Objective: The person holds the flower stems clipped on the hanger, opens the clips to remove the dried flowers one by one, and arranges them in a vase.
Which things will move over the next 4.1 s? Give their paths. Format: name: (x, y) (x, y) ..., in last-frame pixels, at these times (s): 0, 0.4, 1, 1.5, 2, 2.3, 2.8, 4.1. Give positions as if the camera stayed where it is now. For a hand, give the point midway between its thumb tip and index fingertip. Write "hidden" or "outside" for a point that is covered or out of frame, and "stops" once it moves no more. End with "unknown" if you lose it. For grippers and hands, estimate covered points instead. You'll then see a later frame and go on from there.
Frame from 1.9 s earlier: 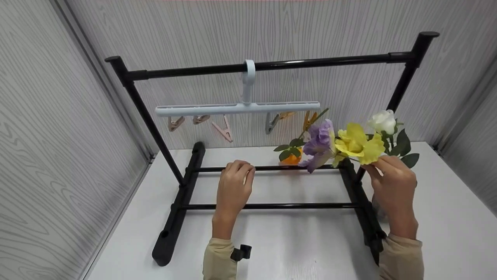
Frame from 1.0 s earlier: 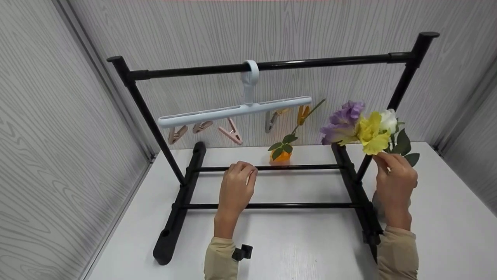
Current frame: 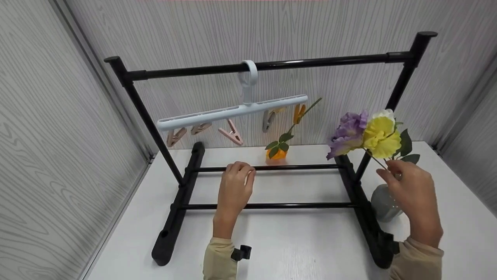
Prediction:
orange rose with leafy stem: (283, 142) (283, 142) (283, 142) (283, 142) (283, 142) (283, 142) (283, 142) (264, 171)
left hand: (252, 168) (247, 152) (232, 146) (216, 147) (240, 151) (249, 154) (254, 160) (269, 169)
right hand: (378, 164) (351, 175) (339, 178) (310, 157) (307, 136) (300, 130) (289, 132) (281, 153)

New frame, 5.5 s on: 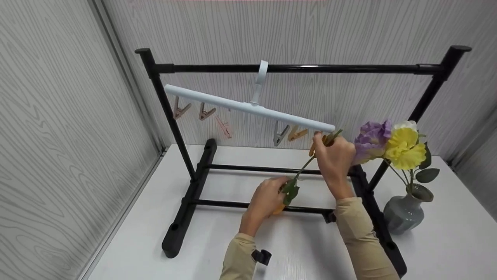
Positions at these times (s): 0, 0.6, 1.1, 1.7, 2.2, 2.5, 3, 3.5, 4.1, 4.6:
orange rose with leafy stem: (290, 188) (250, 181) (260, 173) (270, 179) (279, 181) (283, 179) (298, 182) (310, 183) (326, 178) (332, 168)
orange clothespin: (317, 145) (315, 132) (333, 110) stops
left hand: (286, 181) (249, 176) (263, 171) (271, 177) (277, 179) (280, 179) (286, 181) (293, 183) (292, 177) (277, 161)
right hand: (318, 138) (304, 139) (285, 179) (298, 184) (303, 184) (307, 184) (320, 181) (321, 185) (336, 184) (350, 176)

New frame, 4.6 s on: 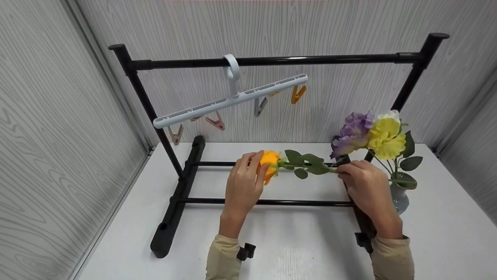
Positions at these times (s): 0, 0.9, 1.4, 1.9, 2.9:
orange rose with leafy stem: (303, 165) (354, 132) (435, 112) (473, 134) (449, 126)
left hand: (264, 156) (259, 161) (261, 164) stops
right hand: (336, 168) (375, 151) (412, 145) (436, 148) (411, 158)

